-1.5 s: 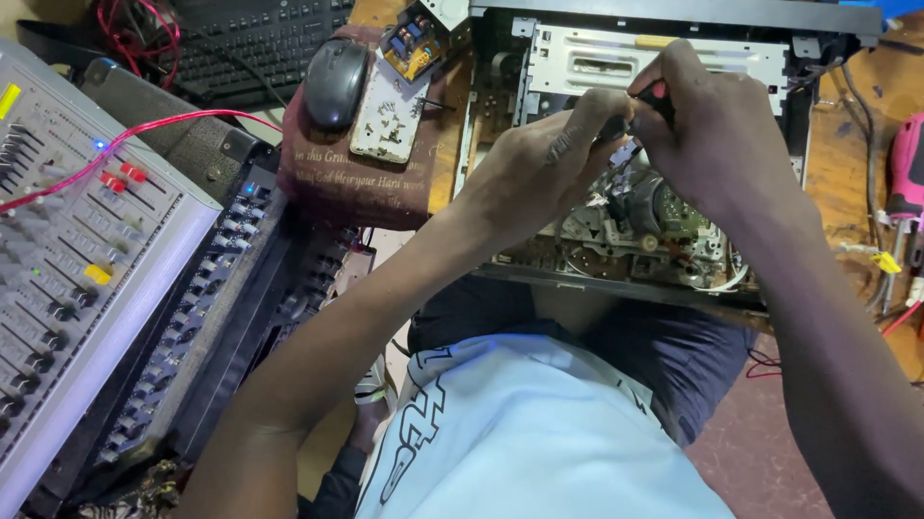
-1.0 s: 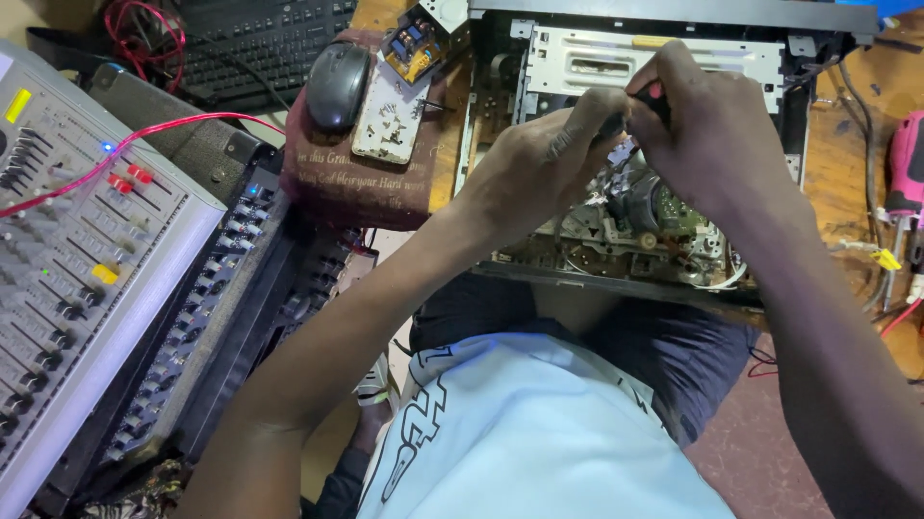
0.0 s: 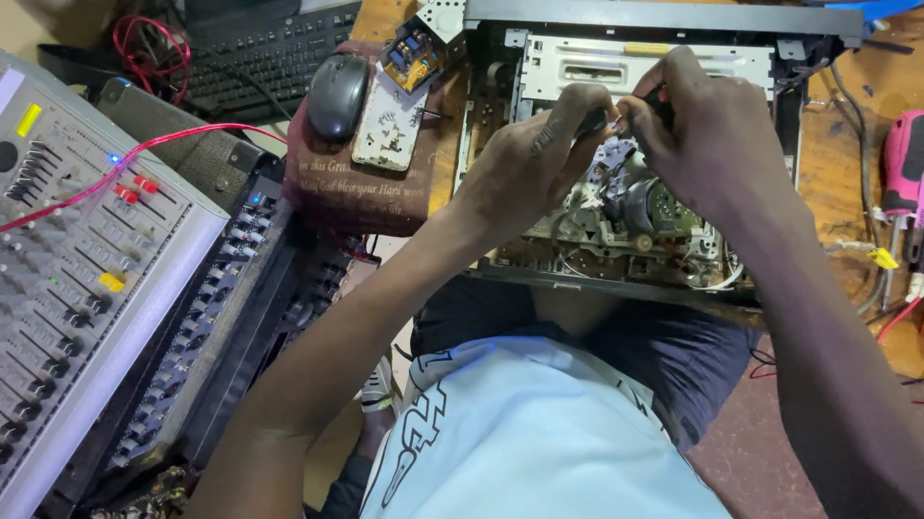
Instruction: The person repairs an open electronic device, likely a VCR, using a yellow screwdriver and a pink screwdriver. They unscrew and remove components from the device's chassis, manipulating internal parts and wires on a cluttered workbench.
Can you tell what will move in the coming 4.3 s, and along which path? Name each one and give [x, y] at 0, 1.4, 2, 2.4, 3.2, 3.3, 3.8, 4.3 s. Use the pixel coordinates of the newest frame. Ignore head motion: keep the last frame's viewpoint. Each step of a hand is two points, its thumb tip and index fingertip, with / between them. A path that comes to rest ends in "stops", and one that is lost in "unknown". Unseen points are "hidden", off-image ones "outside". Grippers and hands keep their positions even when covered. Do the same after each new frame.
yellow screwdriver with black cap: [593, 121] [548, 89] [513, 100] [495, 83] [604, 107] [619, 99] [735, 154] [675, 158]
small red and yellow screwdriver: [660, 95] [627, 101] [586, 101] [552, 141] [557, 135] [575, 132] stops
left hand: [607, 140]/[600, 110] [571, 109]/[548, 81] [514, 107]/[510, 74] [493, 68]/[495, 48] [554, 145]/[569, 112] [558, 141]/[566, 127] [558, 130]/[559, 118] [571, 144]/[562, 121]
right hand: [626, 103]/[647, 97] [611, 115]/[623, 91] [592, 125]/[582, 105] [573, 141]/[568, 127] [603, 140]/[607, 131] [606, 137]/[614, 139] [727, 116]/[693, 132] [639, 145]/[637, 137]

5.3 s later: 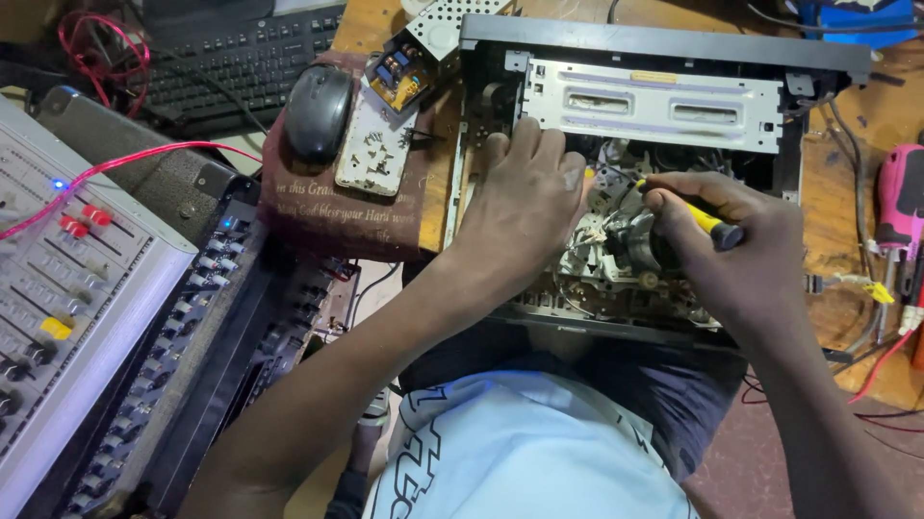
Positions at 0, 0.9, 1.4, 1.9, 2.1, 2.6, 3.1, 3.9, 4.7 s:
yellow screwdriver with black cap: [687, 212] [687, 208] [684, 207] [692, 208] [724, 204] [919, 234] [669, 229] [682, 211] [709, 219]
small red and yellow screwdriver: [589, 173] hidden hidden hidden [582, 167] [568, 180] [608, 248] [616, 233] [606, 243]
left hand: [592, 188]/[572, 177] [592, 177]/[571, 179] [593, 175]/[569, 176] [592, 174]/[566, 177] [580, 192]/[556, 191] [574, 205]/[578, 192] [596, 250]/[621, 188] [622, 245]/[601, 215] [608, 243]/[592, 220]
right hand: [658, 195]/[647, 185] [653, 189]/[645, 181] [652, 188]/[644, 180] [659, 186]/[647, 179] [686, 177]/[679, 175] outside/[847, 194] [672, 259]/[677, 170] [660, 213]/[628, 171] [694, 209]/[661, 173]

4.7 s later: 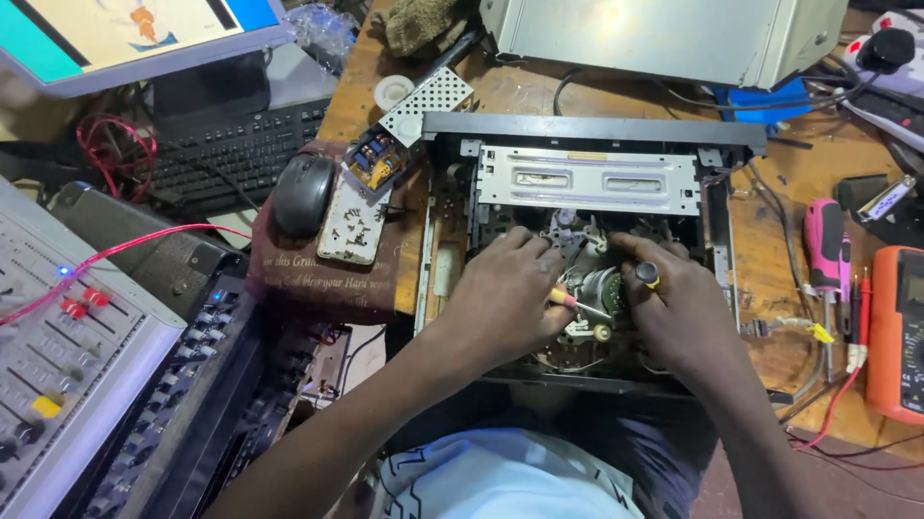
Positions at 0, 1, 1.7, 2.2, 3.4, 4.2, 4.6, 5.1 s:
yellow screwdriver with black cap: [648, 277] [647, 280] [616, 468] [852, 225] [798, 266] stops
small red and yellow screwdriver: [569, 300] [556, 295] hidden hidden [769, 246] stops
open VCR chassis: [580, 249] [580, 249] [580, 249] [580, 249] [570, 257] [568, 263] [572, 264] [566, 270]
left hand: [564, 301]/[550, 281] [549, 304]/[548, 274] [584, 406]/[600, 337] [500, 268]/[488, 210] [613, 119]/[584, 126] [616, 108]/[574, 145] [623, 112]/[577, 143] [622, 115]/[576, 148]
right hand: [636, 268]/[607, 237] [648, 286]/[612, 243] [582, 442]/[561, 377] [824, 233]/[826, 209] [719, 289]/[733, 267] [715, 284]/[724, 266] stops

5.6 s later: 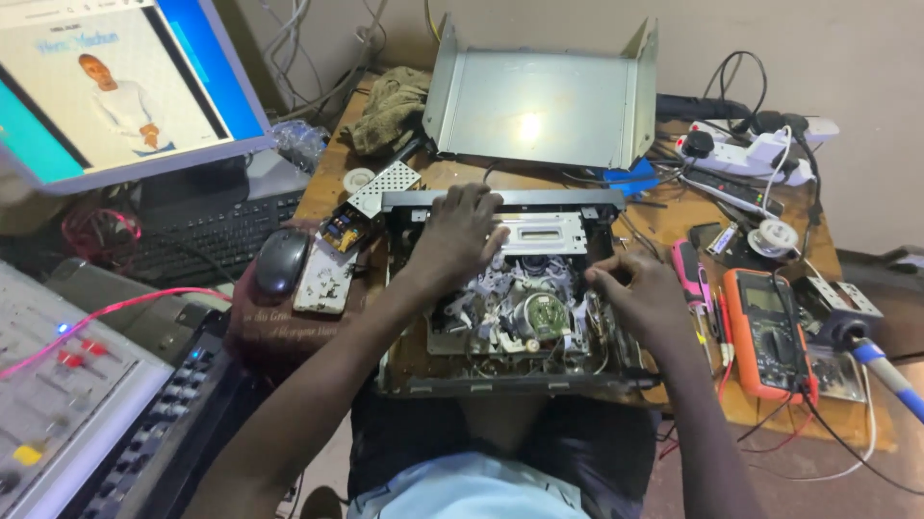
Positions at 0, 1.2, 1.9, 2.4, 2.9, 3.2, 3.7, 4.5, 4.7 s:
large pink and black screwdriver: [689, 281] [689, 281] [689, 281] [689, 281] [689, 268] [699, 241] [637, 223] [621, 225] [624, 223]
small screw: hidden hidden hidden [385, 284] [572, 323] [530, 305] stops
left hand: [504, 231]/[496, 206] [428, 298]/[419, 264] [312, 293]/[308, 288] [376, 299]/[383, 291] [562, 332]/[572, 320] [523, 309]/[536, 306] [531, 320]/[533, 290] stops
right hand: [589, 273]/[591, 269] [590, 281]/[596, 280] [610, 266]/[614, 262] [652, 298]/[652, 294] [686, 283]/[703, 277] [683, 260]/[700, 248] [613, 243]/[653, 193] [592, 249]/[641, 198] [593, 244]/[641, 194]

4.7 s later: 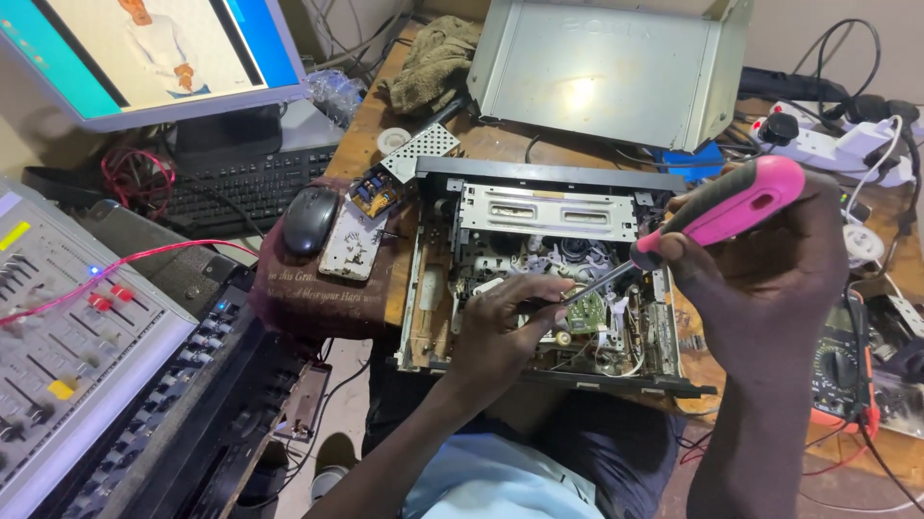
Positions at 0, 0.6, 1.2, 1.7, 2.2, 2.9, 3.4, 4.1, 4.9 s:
large pink and black screwdriver: [699, 221] [685, 225] [703, 223] [743, 200] [713, 230] [689, 246] [685, 241] [698, 223] [705, 221]
left hand: [563, 310]/[570, 288] [560, 311]/[568, 286] [588, 311]/[605, 285] [623, 276]/[647, 251] [604, 270]/[643, 253] [577, 274]/[641, 253] [636, 275]/[670, 244] [671, 273]/[675, 238] [675, 262]/[698, 224]
right hand: [659, 242]/[729, 189] [649, 251]/[715, 195] [645, 253]/[712, 194] [685, 224]/[758, 174] [671, 260]/[737, 216] [657, 277]/[724, 244] [638, 252]/[715, 241] [650, 226]/[736, 214] [709, 252]/[711, 202]

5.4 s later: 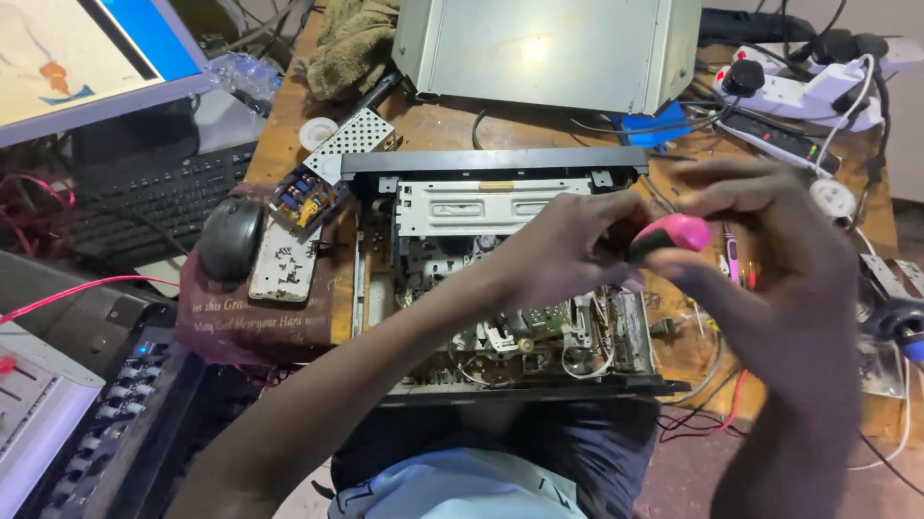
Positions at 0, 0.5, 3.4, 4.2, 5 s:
small dark screw: hidden hidden [360, 221] [495, 252] [493, 246]
left hand: [644, 285]/[653, 245] [646, 287]/[659, 246] [353, 239]/[365, 220] [490, 269]/[495, 255] [493, 271]/[497, 265]
right hand: [646, 253]/[695, 219] [618, 233]/[702, 222] unknown

